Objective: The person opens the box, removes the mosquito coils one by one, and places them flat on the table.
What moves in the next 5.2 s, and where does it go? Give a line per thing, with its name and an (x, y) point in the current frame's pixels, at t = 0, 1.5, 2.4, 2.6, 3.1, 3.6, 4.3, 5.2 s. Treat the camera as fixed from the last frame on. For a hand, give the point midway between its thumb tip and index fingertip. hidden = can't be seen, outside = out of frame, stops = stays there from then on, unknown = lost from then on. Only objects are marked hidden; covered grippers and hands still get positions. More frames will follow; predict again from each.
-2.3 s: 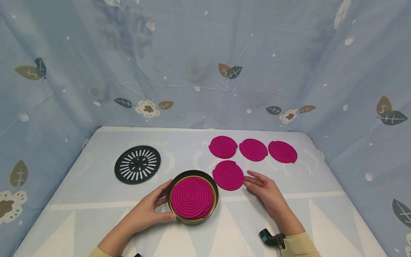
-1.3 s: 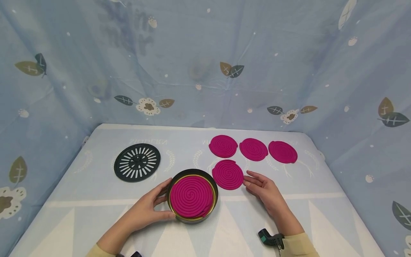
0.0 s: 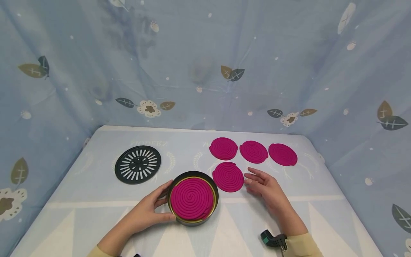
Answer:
right hand: (246, 175) (210, 175) (189, 185) (189, 185) (189, 185) (191, 184) (198, 178) (201, 189)

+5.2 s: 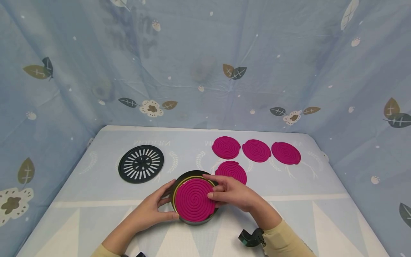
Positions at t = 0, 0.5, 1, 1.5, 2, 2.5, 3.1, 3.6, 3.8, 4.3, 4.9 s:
magenta mosquito coil: (195, 200) (195, 200) (195, 200) (201, 192) (211, 187) (224, 185) (235, 184) (243, 180) (246, 179) (254, 177) (261, 176)
right hand: (204, 188) (203, 190) (204, 190) (211, 183) (224, 179) (237, 178) (248, 178) unknown

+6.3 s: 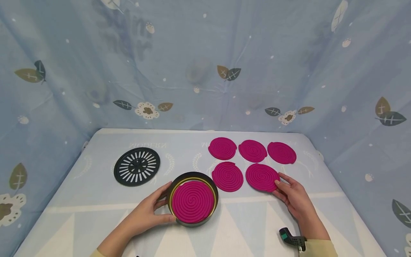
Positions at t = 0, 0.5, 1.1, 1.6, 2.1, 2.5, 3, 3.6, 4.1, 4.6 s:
right hand: (276, 177) (280, 178) (283, 179) (284, 180) (286, 180) (286, 181) (286, 180) (284, 171) (255, 163) (234, 165)

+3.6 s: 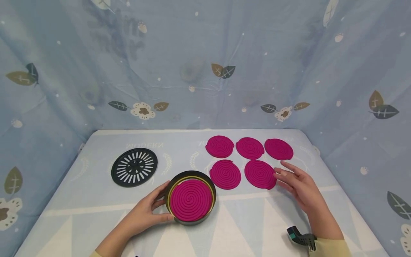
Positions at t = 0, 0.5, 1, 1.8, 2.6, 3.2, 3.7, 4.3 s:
right hand: (280, 168) (252, 160) (230, 162) (211, 166) (191, 176) (190, 178) (192, 172) (193, 168)

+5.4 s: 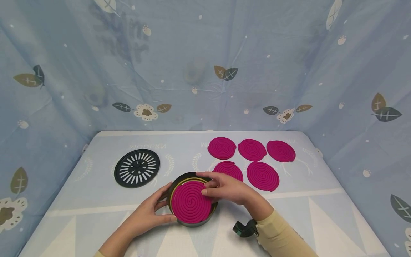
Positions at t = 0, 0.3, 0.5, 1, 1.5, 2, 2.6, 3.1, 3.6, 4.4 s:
magenta mosquito coil: (191, 202) (191, 202) (191, 202) (192, 201) (195, 196) (208, 187) (225, 183) (242, 179) (257, 176) (274, 173)
right hand: (198, 185) (197, 188) (196, 190) (198, 189) (204, 184) (218, 177) (235, 175) (253, 171) (270, 172) (288, 172)

